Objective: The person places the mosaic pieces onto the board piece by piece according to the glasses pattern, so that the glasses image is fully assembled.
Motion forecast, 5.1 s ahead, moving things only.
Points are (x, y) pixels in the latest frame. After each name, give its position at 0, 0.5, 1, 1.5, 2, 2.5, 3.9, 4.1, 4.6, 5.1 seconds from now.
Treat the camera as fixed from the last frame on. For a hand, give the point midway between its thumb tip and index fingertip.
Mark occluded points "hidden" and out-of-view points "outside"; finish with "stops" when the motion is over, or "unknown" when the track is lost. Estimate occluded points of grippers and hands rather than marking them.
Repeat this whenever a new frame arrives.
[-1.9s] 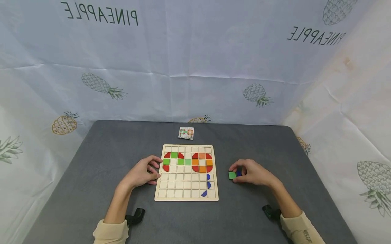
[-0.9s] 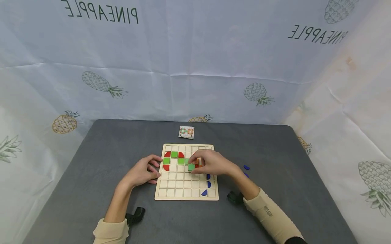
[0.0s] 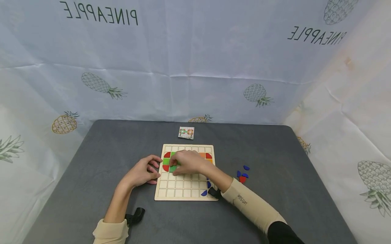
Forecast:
red quarter-circle tile: (243, 180) (243, 180) (243, 180) (243, 180) (243, 180) (243, 180) (243, 181) (243, 181) (236, 178) (209, 170)
right hand: (170, 173) (171, 172) (185, 166) (206, 166) (227, 171) (241, 182) (243, 185) (244, 185) (235, 181) (208, 175)

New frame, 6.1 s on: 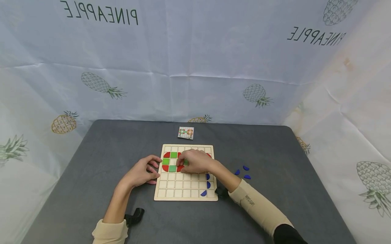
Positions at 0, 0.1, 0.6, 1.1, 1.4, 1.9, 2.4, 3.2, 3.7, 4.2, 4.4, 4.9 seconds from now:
blue semicircle tile: (238, 172) (238, 172) (238, 172) (238, 172) (238, 172) (238, 172) (237, 172) (220, 166) (194, 164) (173, 169) (167, 172) (166, 177)
right hand: (178, 171) (178, 171) (181, 167) (206, 163) (223, 168) (238, 175) (238, 175) (221, 169) (195, 167) (173, 171) (167, 173) (164, 176)

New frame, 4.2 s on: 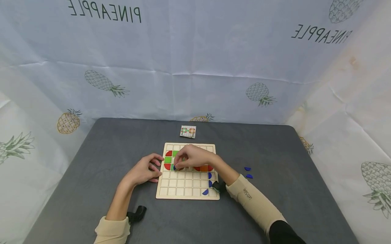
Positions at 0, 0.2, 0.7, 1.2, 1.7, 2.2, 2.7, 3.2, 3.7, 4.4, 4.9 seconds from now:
blue semicircle tile: (175, 167) (170, 170) (168, 175) stops
blue semicircle tile: (247, 169) (247, 169) (247, 169) (247, 169) (247, 169) (247, 169) (247, 168) (247, 168) (247, 168) (247, 168) (235, 165)
right hand: (175, 169) (169, 171) (166, 174) (166, 177) (165, 176) (173, 174) (199, 169) (230, 165) (246, 169) (249, 171) (235, 169)

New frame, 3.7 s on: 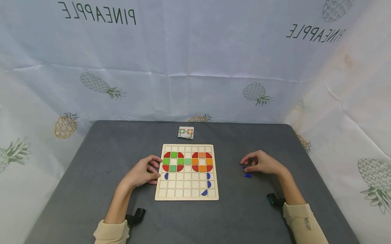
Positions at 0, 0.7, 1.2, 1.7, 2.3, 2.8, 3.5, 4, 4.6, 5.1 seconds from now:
blue semicircle tile: (245, 167) (246, 168) (233, 165) (210, 164) (182, 167) (166, 178) (163, 185) stops
right hand: (244, 169) (247, 171) (233, 169) (210, 167) (180, 172) (165, 181) (162, 185) (163, 183) (180, 178) (214, 170)

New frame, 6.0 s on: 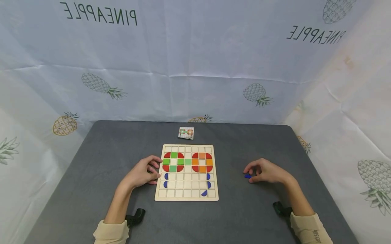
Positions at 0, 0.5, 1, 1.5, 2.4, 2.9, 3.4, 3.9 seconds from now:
blue semicircle tile: (247, 176) (248, 176) (241, 173) (224, 171) (183, 185) (172, 192) stops
right hand: (248, 180) (249, 180) (242, 177) (224, 175) (184, 188) (171, 197) (169, 195) (171, 192)

